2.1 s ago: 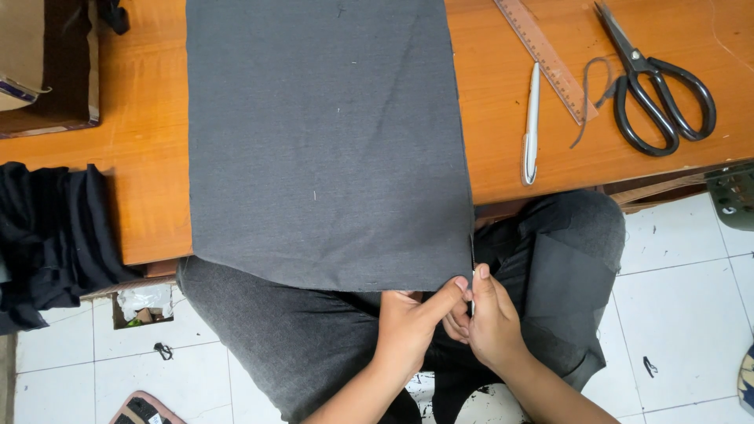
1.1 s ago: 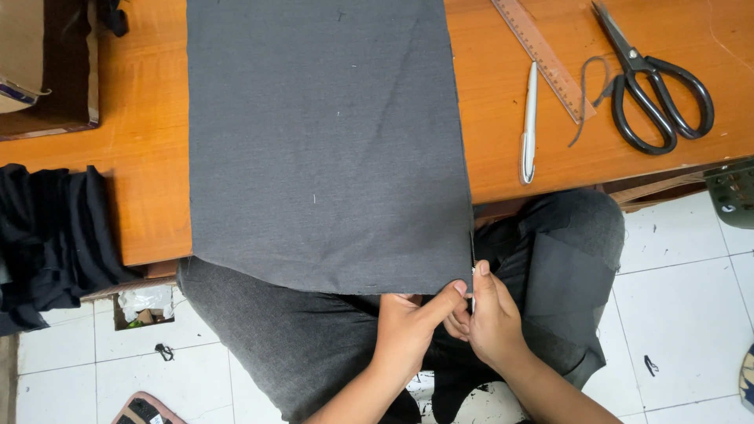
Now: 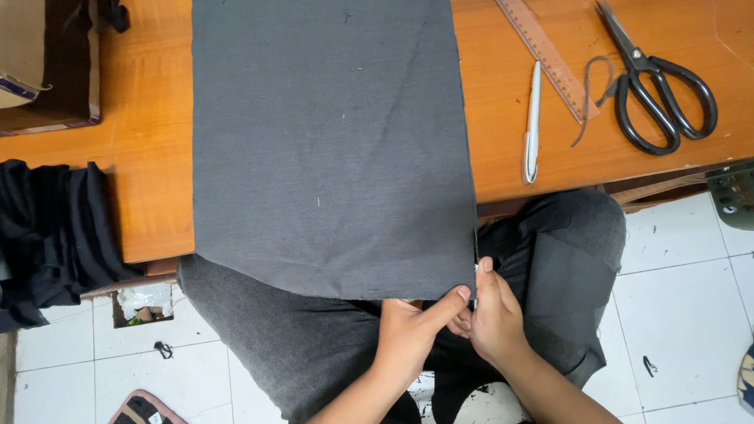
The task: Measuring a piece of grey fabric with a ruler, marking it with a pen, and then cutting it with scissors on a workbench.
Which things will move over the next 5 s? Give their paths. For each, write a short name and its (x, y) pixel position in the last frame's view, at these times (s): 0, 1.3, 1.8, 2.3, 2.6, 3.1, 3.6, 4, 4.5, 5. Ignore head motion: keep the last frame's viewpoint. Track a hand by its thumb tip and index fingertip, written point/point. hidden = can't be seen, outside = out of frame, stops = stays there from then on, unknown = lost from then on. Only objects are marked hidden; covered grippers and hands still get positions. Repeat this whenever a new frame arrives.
grey fabric piece: (333, 144) (335, 147) (337, 149) (338, 150) (338, 151) (340, 154) (343, 157) stops
left hand: (464, 289)/(467, 316) (466, 297)/(466, 311) (467, 303)/(466, 303) (468, 306)/(467, 303) (467, 305)/(466, 312) (469, 308)/(466, 305) (471, 312)/(460, 283) stops
right hand: (484, 258)/(481, 301) (485, 258)/(485, 301) (487, 258)/(491, 298) (488, 256)/(496, 297) (487, 258)/(495, 297) (489, 257)/(494, 297) (492, 255)/(477, 291) (492, 251)/(460, 270) (493, 251)/(490, 291) (496, 249)/(483, 286)

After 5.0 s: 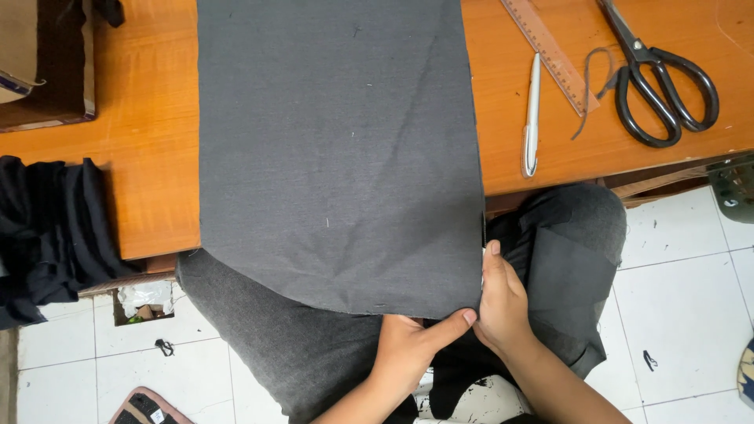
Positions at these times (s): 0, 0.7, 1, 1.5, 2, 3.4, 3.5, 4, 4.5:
small thread snips with white handle: (484, 251) (484, 249) (486, 250) (486, 249) (486, 250) (489, 264) (493, 268) (516, 270) (583, 253)
left hand: (471, 311)/(459, 281) (472, 315)/(460, 284) (472, 318)/(462, 287) (474, 322)/(465, 292) (473, 326)/(463, 295) (470, 328)/(459, 301) (469, 326)/(464, 302) (464, 319)/(410, 349) (433, 282)/(436, 271)
right hand: (495, 244)/(482, 281) (493, 245)/(496, 285) (494, 243)/(500, 286) (496, 244)/(498, 283) (495, 244)/(496, 283) (501, 251)/(466, 249) (504, 254)/(472, 281) (540, 252)/(502, 247) (595, 241)/(565, 237)

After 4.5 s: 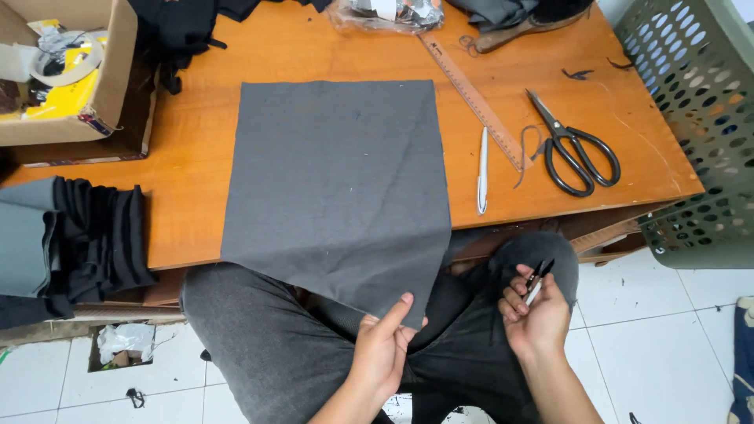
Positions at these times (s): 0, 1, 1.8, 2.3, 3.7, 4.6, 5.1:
grey fabric piece: (339, 194) (345, 201) (348, 200) (348, 201) stops
small thread snips with white handle: (537, 283) (458, 300) (464, 297) (462, 296) stops
left hand: (409, 296)/(412, 288) (448, 325)/(442, 326) (448, 327)/(438, 313) (447, 327)/(435, 325) (450, 331)/(434, 303) stops
right hand: (546, 273)/(521, 269) (467, 275)/(441, 289) (472, 280)/(447, 289) (471, 278)/(454, 303) (472, 275)/(472, 308) stops

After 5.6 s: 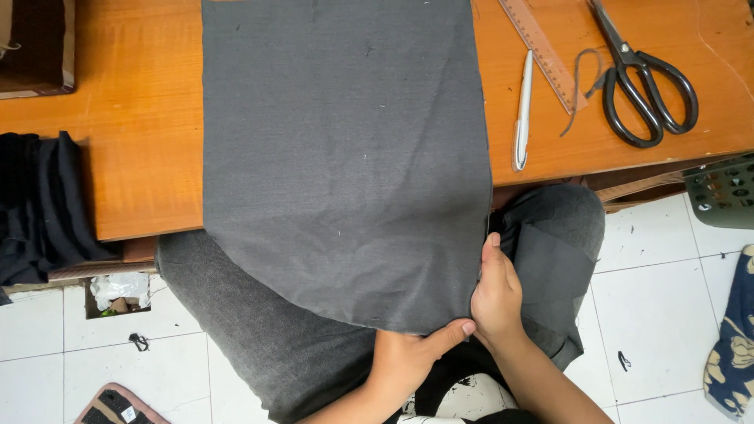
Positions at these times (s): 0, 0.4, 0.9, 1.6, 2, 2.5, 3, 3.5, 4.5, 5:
grey fabric piece: (348, 159) (349, 160) (348, 159) (350, 162) (350, 164) (351, 167) (351, 169) (351, 168) (353, 172) (355, 177)
small thread snips with white handle: (483, 253) (485, 240) (487, 237) (489, 227) (489, 225) (489, 223) (489, 221) (491, 219) (494, 215) (496, 211)
left hand: (471, 323)/(452, 289) (469, 322)/(449, 288) (469, 325)/(450, 288) (471, 328)/(454, 294) (469, 329)/(449, 292) (471, 333)/(450, 295) (471, 334)/(450, 298) (471, 335)/(454, 303) (472, 338)/(452, 304) (473, 342)/(453, 306)
right hand: (495, 237)/(477, 270) (494, 238)/(472, 262) (497, 233)/(462, 239) (498, 231)/(461, 230) (499, 230)/(462, 236) (501, 229)/(464, 234) (499, 228)/(457, 224) (501, 225)/(460, 222) (503, 218)/(463, 216) (506, 215)/(467, 213)

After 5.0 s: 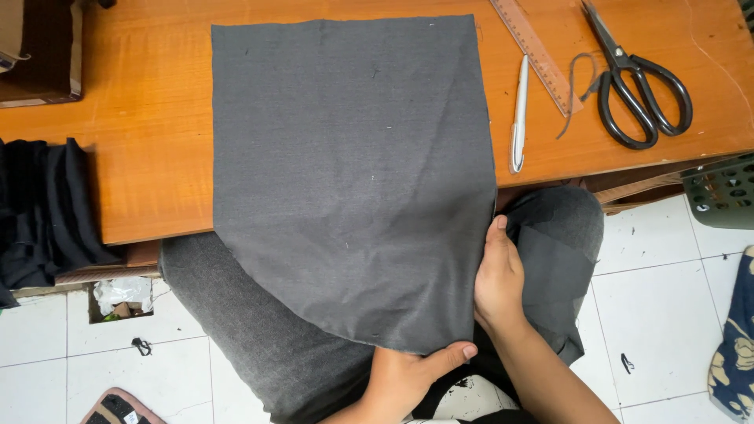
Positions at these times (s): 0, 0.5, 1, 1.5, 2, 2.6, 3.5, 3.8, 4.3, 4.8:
grey fabric piece: (355, 180) (356, 184) (357, 186) (359, 189) (359, 190) (358, 192) (357, 194) stops
left hand: (472, 343)/(452, 307) (473, 349)/(452, 307) (472, 355)/(443, 303) (472, 360)/(448, 309) (471, 361)/(439, 305) (467, 364)/(436, 308) (464, 364)/(432, 307) (463, 365)/(432, 308) (462, 369)/(436, 312) (458, 373)/(429, 318)

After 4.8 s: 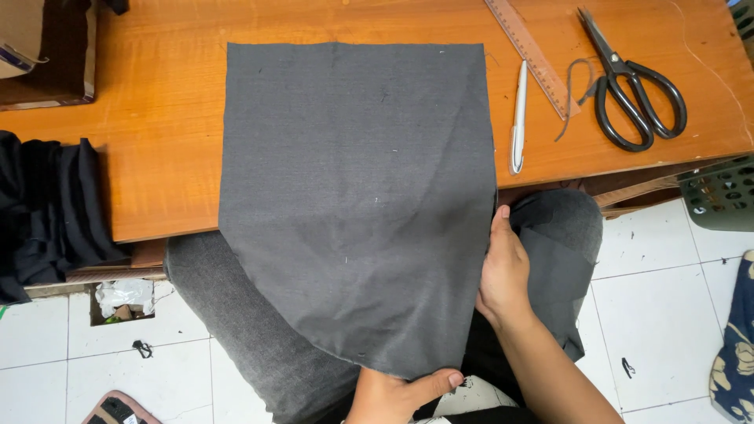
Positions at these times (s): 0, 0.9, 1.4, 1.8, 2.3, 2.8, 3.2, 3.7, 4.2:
small thread snips with white handle: (495, 211) (492, 222) (489, 234) (490, 233) (498, 224) (491, 234) stops
left hand: (459, 371)/(430, 318) (450, 376)/(422, 318) (451, 375)/(419, 315) (449, 373)/(417, 314) (448, 375)/(417, 314) (447, 372)/(419, 312) (447, 372)/(422, 315) (447, 372)/(417, 313) (446, 376)/(414, 313)
right hand: (506, 208)/(470, 211) (505, 208)/(469, 211) (505, 210)/(478, 229) (506, 210)/(471, 213) (516, 202)/(497, 240) (510, 209)/(498, 250) (507, 209)/(476, 222) (507, 211)/(470, 211) (509, 210)/(477, 226)

